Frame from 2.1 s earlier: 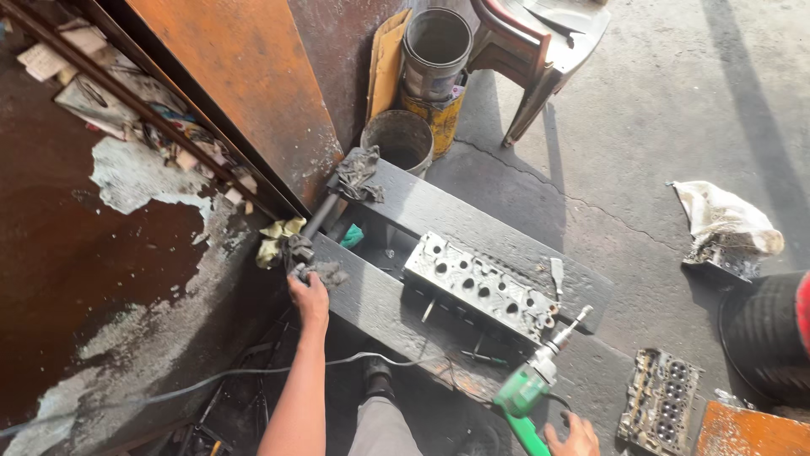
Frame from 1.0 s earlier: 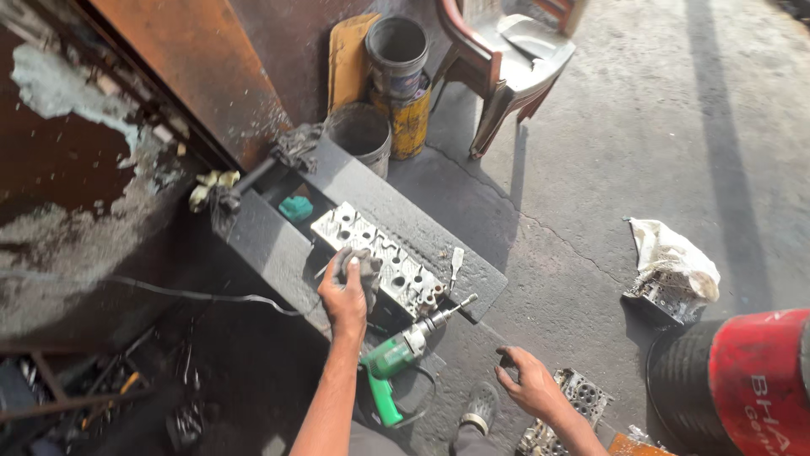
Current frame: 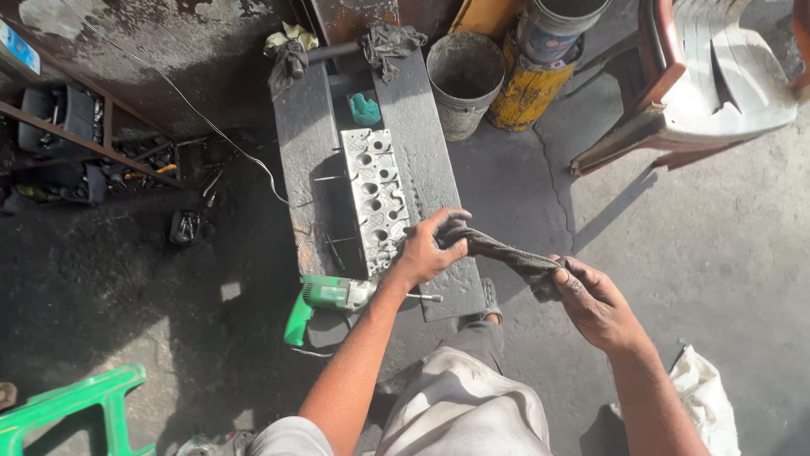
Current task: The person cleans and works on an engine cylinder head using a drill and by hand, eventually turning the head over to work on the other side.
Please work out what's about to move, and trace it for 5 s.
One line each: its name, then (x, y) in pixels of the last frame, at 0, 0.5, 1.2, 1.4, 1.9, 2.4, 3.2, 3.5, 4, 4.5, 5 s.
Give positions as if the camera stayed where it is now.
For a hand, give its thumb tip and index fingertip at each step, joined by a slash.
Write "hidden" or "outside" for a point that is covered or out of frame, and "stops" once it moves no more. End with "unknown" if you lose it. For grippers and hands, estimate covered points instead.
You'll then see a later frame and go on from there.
small dark grey rag: (513, 257) (502, 205) (323, 184) (304, 204) (301, 195) (289, 186) (284, 191) (289, 190) (287, 181) (302, 173) (296, 190)
left hand: (464, 242)/(462, 215) (383, 266)/(367, 256) (303, 275)/(272, 290) (294, 260)/(255, 280) (290, 242)/(258, 271) (285, 239)/(252, 266) (277, 236)/(245, 257) stops
right hand: (562, 273)/(537, 275) (512, 201)/(501, 197) (322, 187)/(321, 189) (299, 204)/(293, 209) (310, 201)/(309, 198) (291, 190)/(295, 182) (300, 186)/(299, 187) (310, 182)/(305, 183) (300, 176)/(292, 178) (306, 174)/(303, 158) (305, 200)/(305, 198)

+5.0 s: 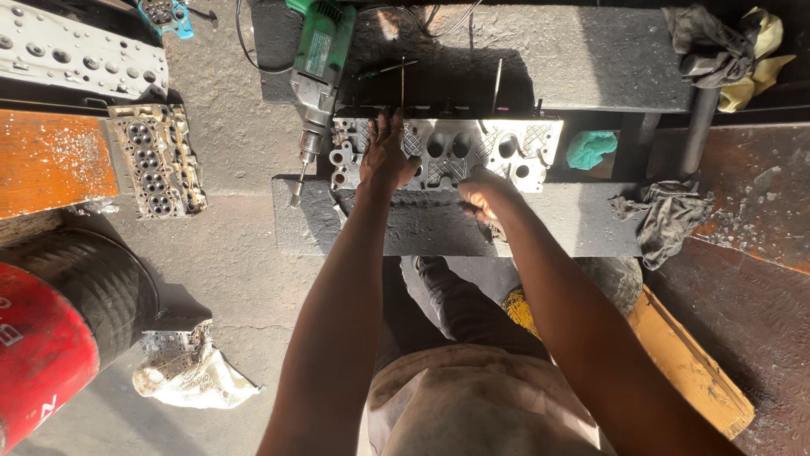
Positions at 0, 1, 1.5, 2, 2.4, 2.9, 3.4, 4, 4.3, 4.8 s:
small dark grey rag: (478, 181) (472, 178) (474, 176) (478, 176) (476, 175) (467, 178) (502, 214) (477, 173) (467, 161) (459, 158)
left hand: (414, 162)/(396, 103) (411, 162)/(393, 101) (409, 163)/(390, 101) (412, 171)/(392, 107) (413, 169)/(392, 107) (410, 172)/(385, 110) (410, 168)/(389, 104) (407, 163)/(387, 102) (408, 162)/(387, 99) (402, 165)/(377, 96)
right hand: (464, 195)/(465, 189) (449, 189)/(444, 190) (468, 174)/(463, 178) (481, 155)/(475, 151) (475, 166)/(472, 159) (474, 160)/(462, 150) (502, 227)/(502, 227) (464, 205)/(480, 159) (454, 190)/(459, 193) (447, 182)/(452, 180)

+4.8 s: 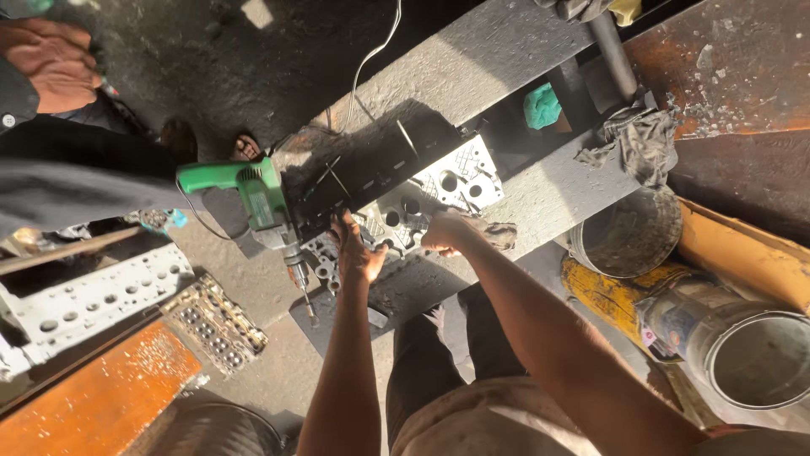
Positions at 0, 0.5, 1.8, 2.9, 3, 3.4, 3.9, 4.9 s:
small dark grey rag: (428, 218) (437, 223) (477, 187) (495, 196) (487, 200) (490, 206) (488, 188) (560, 243)
left hand: (388, 245)/(341, 207) (381, 248)/(337, 209) (436, 433)/(424, 430) (465, 431)/(461, 424) (466, 435)/(461, 428) (463, 425)/(459, 419) (457, 437)/(454, 432) (541, 276)/(529, 261)
right hand: (427, 243)/(433, 237) (429, 242)/(434, 230) (480, 217)/(479, 213) (491, 224)/(491, 222) (494, 216)/(495, 220) (492, 219)/(495, 222) (503, 217)/(505, 212) (617, 235)/(607, 206)

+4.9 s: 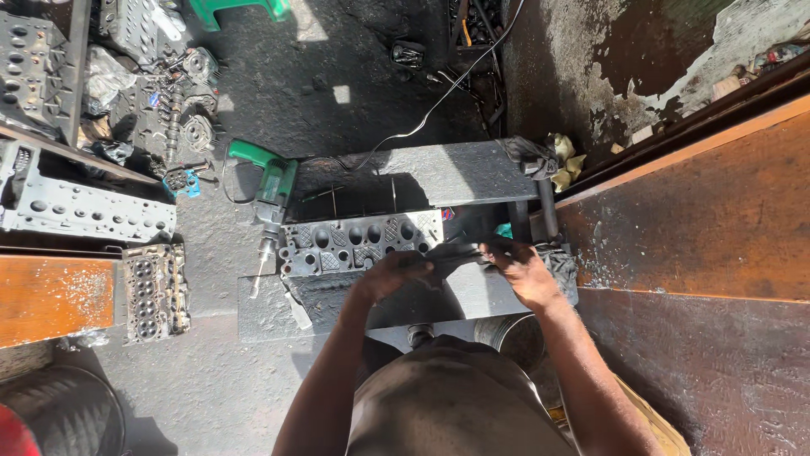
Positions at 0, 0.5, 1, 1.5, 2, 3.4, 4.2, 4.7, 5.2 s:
small dark grey rag: (453, 256) (459, 265) (429, 273) (430, 273) (427, 266) (470, 289) (429, 256) (423, 261) (459, 276)
left hand: (433, 270)/(432, 271) (408, 295)/(412, 287) (428, 274)/(414, 270) (411, 263)/(418, 245) (415, 249)/(416, 242) (350, 292)/(340, 282) (304, 446)/(305, 452) (277, 435)/(282, 437) (296, 414)/(299, 419)
right hand: (486, 257)/(487, 243) (524, 243)/(526, 242) (441, 289)/(438, 268) (445, 317)/(445, 281) (448, 277)/(452, 275) (468, 277)/(465, 283) (423, 277)/(423, 280) (407, 276)/(415, 280) (455, 286)/(459, 284)

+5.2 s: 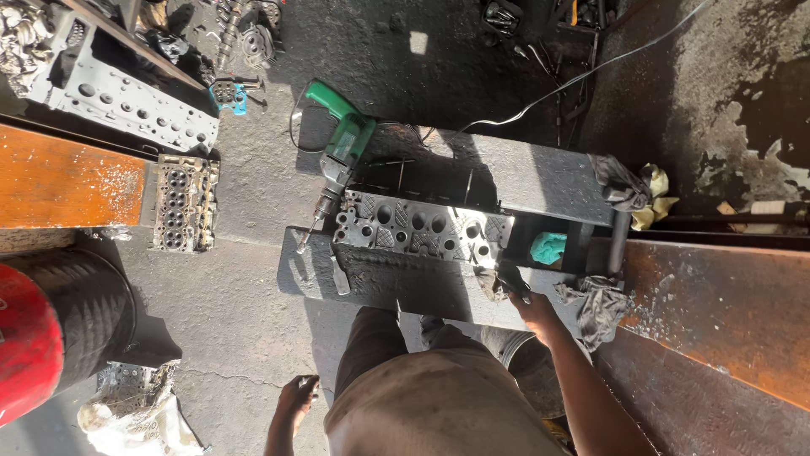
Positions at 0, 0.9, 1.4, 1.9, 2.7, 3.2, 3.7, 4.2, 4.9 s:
small dark grey rag: (511, 281) (502, 256) (474, 248) (475, 261) (512, 290) (554, 283) stops
large crumpled grey rag: (596, 305) (596, 305) (596, 305) (596, 305) (596, 305) (609, 303) (597, 319) (562, 286) (488, 261)
left hand: (320, 372)/(320, 374) (333, 370)/(335, 367) (328, 397)/(327, 402) (325, 376)/(326, 377) (342, 350)/(341, 353) (351, 326)/(343, 324) (467, 289)/(462, 271) (542, 260)/(531, 247) (318, 365)/(306, 358)
right hand: (508, 293)/(509, 290) (495, 256)/(501, 261) (465, 257)/(469, 262) (467, 274)/(467, 274) (530, 318)/(533, 307) (596, 322)/(613, 320) (607, 306)/(609, 288) (571, 300)/(563, 291) (471, 257)/(473, 257)

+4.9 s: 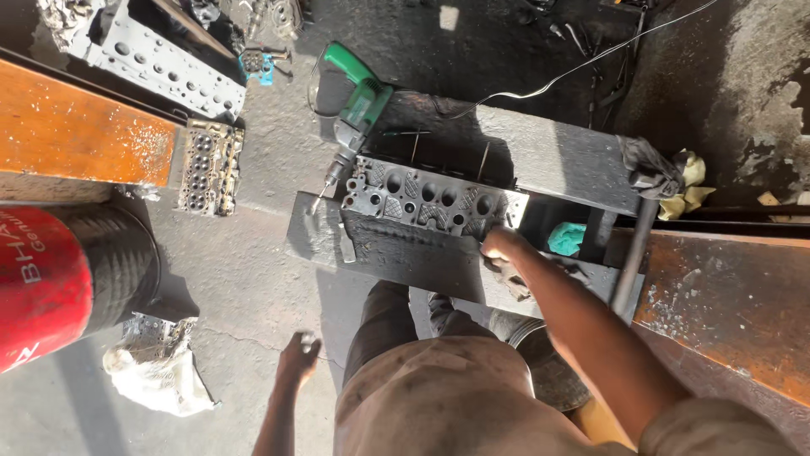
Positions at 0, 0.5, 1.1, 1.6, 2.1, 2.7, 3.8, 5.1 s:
small dark grey rag: (570, 271) (570, 271) (570, 271) (570, 271) (625, 321) (457, 286) (521, 237) (538, 303)
large crumpled grey rag: (497, 253) (481, 252) (530, 225) (517, 283) (596, 319) stops
left hand: (320, 340)/(309, 333) (319, 374)/(318, 374) (315, 347)/(313, 348) (321, 350)/(319, 352) (341, 323)/(335, 321) (462, 302)/(465, 279) (488, 240)/(495, 233) (401, 285)/(392, 272)
right hand: (481, 249)/(483, 249) (484, 230)/(487, 233) (485, 247)/(490, 249) (513, 289)/(525, 277) (619, 322)/(637, 319) (477, 305)/(470, 294) (466, 293)/(470, 261) (548, 307)/(552, 303)

